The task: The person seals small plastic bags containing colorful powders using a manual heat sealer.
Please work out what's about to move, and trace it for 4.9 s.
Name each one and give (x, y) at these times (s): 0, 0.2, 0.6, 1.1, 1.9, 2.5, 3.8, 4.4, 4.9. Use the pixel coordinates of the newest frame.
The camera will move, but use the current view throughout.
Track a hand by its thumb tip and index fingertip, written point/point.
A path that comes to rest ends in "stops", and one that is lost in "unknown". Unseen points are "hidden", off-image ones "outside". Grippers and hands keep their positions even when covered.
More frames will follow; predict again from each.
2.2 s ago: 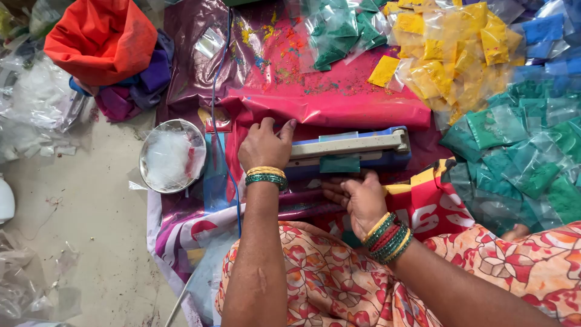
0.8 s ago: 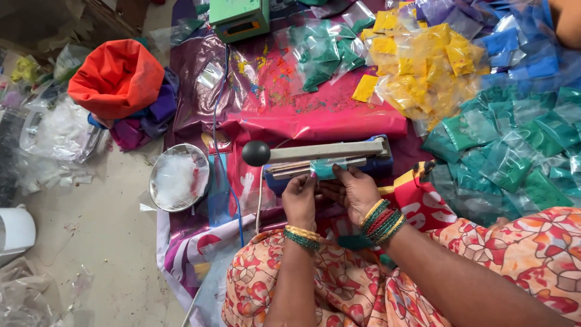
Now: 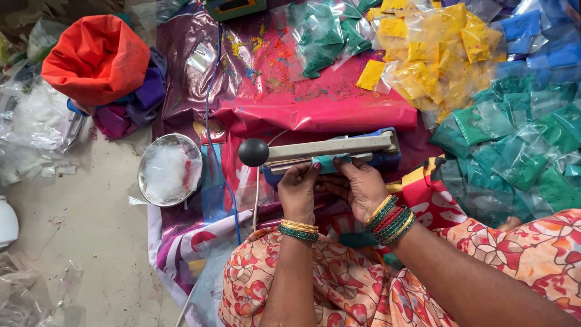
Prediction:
small bag of green powder: (330, 163) (330, 164) (331, 161) (324, 170) (336, 201) (341, 193) (340, 193) (340, 196) (334, 193)
left hand: (316, 165)/(315, 165) (316, 164)/(314, 164) (318, 162)/(315, 162) (313, 171)/(308, 164) (318, 201)/(323, 199) (336, 211)/(330, 197) (337, 203)/(330, 195) (337, 201)/(333, 194) (318, 192)/(320, 191)
right hand: (338, 160)/(332, 157) (339, 158)/(333, 156) (342, 157)/(334, 154) (334, 173)/(328, 167) (349, 200)/(347, 196) (346, 209)/(345, 197) (351, 199)/(352, 191) (351, 197)/(351, 191) (342, 212)/(340, 198)

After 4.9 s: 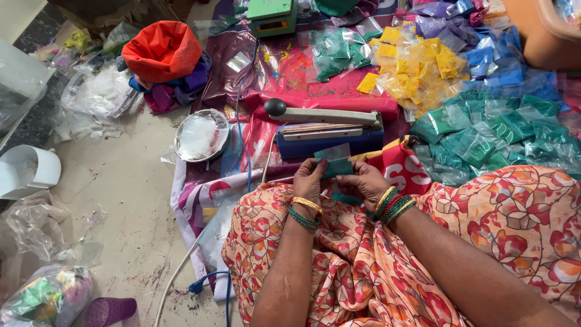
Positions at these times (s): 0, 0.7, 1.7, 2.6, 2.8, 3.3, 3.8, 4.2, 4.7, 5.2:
small bag of green powder: (335, 163) (339, 171) (347, 173) (342, 174) (341, 174) (395, 127) hidden hidden hidden hidden
small bag of green powder: (346, 197) (346, 197) (346, 197) (346, 197) (346, 197) (346, 197) (346, 197) (345, 195) (338, 176) (345, 172)
left hand: (323, 159)/(324, 161) (330, 163)/(332, 163) (340, 173)/(341, 170) (334, 171)/(334, 170) (333, 170)/(332, 168) (328, 169)/(325, 164) (336, 185)/(322, 181) (336, 184)/(336, 171) (340, 180)/(340, 175) (338, 173)/(339, 168)
right hand: (339, 177)/(339, 168) (350, 163)/(345, 161) (347, 168)/(342, 163) (352, 166)/(349, 161) (356, 170)/(351, 159) (409, 128)/(412, 118) (360, 186)/(360, 174) (357, 193)/(359, 173) (348, 177)/(347, 175) (353, 167)/(351, 165)

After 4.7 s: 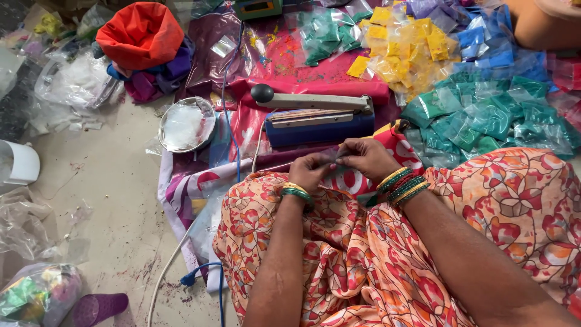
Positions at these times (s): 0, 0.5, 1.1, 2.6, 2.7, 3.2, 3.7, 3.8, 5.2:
small bag of green powder: (330, 162) (337, 157) (315, 141) (319, 120) (320, 120) (322, 124) (326, 123) (327, 122) (323, 136)
left hand: (333, 166)/(332, 160) (330, 158)/(331, 152) (295, 131)/(270, 119) (290, 82)/(270, 80) (292, 82)/(269, 80) (295, 84)/(272, 80) (273, 90)/(250, 81) (290, 127)/(278, 122) (316, 138)/(311, 126)
right hand: (340, 162)/(339, 160) (345, 152)/(344, 149) (323, 146)/(321, 143) (320, 135)/(322, 136) (323, 141)/(323, 137) (329, 148)/(328, 140) (327, 142)/(327, 139) (325, 140)/(325, 138) (326, 145)/(324, 140)

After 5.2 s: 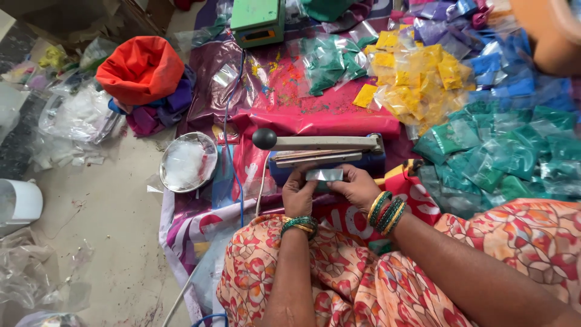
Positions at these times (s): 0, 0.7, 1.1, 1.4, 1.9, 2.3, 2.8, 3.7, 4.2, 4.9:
small bag of green powder: (324, 179) (333, 192) (336, 187) (335, 189) (454, 127) hidden hidden hidden hidden hidden
small bag of green powder: (379, 245) (379, 245) (379, 245) (379, 245) (379, 245) (379, 245) (366, 214) (352, 201) (350, 196) (350, 207)
left hand: (317, 176)/(311, 164) (322, 184)/(322, 182) (315, 182)/(320, 182) (324, 184)/(325, 181) (364, 248)/(375, 214) (366, 242)/(379, 236) (351, 211)/(356, 202) (343, 201)/(346, 196) (334, 197)/(334, 196) (341, 200)/(343, 197)
right hand: (328, 183)/(326, 176) (346, 187)/(342, 183) (347, 176)/(347, 176) (344, 176)/(344, 179) (459, 126)/(468, 116) (389, 159)/(387, 153) (381, 217)/(364, 204) (362, 205)/(352, 196) (365, 203)/(360, 194) (361, 210)/(355, 201)

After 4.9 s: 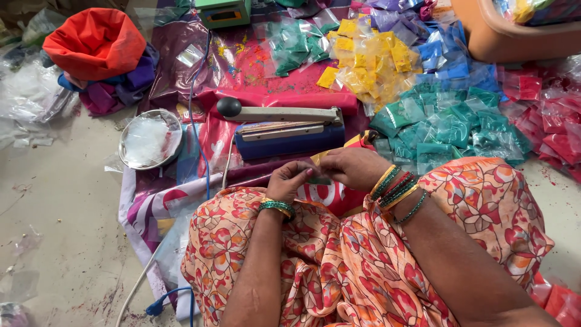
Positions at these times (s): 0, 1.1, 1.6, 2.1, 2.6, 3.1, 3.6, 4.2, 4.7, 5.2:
blue manual heat sealer with lever: (289, 128) (289, 128) (289, 128) (289, 128) (296, 123) (297, 119) (300, 113) (297, 112) (296, 124) (296, 124)
small bag of green powder: (319, 175) (311, 159) (307, 153) (293, 150) (289, 143) (294, 138) stops
left hand: (311, 172)/(313, 169) (301, 156)/(306, 156) (295, 151)/(301, 151) (254, 122)/(235, 113) (268, 78)/(242, 74) (269, 86)/(240, 85) (266, 83)/(240, 81) (264, 84)/(236, 64) (281, 134)/(280, 138) (291, 136)/(286, 134)
right hand: (329, 178)/(324, 170) (322, 151)/(320, 152) (313, 162)/(310, 157) (299, 153)/(295, 153) (293, 142)/(289, 140) (297, 134)/(294, 133) (302, 146)/(304, 138) (301, 148)/(299, 143) (305, 133)/(300, 135) (308, 130)/(303, 129)

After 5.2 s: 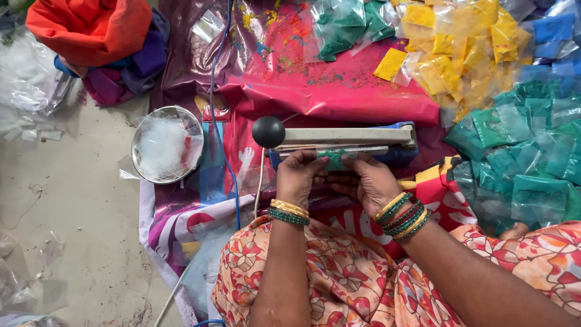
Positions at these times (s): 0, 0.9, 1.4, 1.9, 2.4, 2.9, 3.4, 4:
small bag of green powder: (333, 159) (341, 195) (349, 200) (343, 191) (349, 198) (352, 203) (363, 171) hidden
left hand: (326, 159)/(320, 156) (327, 189)/(328, 189) (316, 190)/(336, 195) (333, 198)/(330, 191) (338, 202)/(336, 199) (339, 206)/(335, 204) (324, 189)/(316, 180) (399, 279)/(396, 251)
right hand: (348, 157)/(341, 153) (360, 179)/(359, 180) (359, 190)/(357, 187) (350, 201)/(347, 192) (361, 194)/(361, 193) (362, 198)/(362, 195) (381, 173)/(382, 169) (465, 140)/(466, 145)

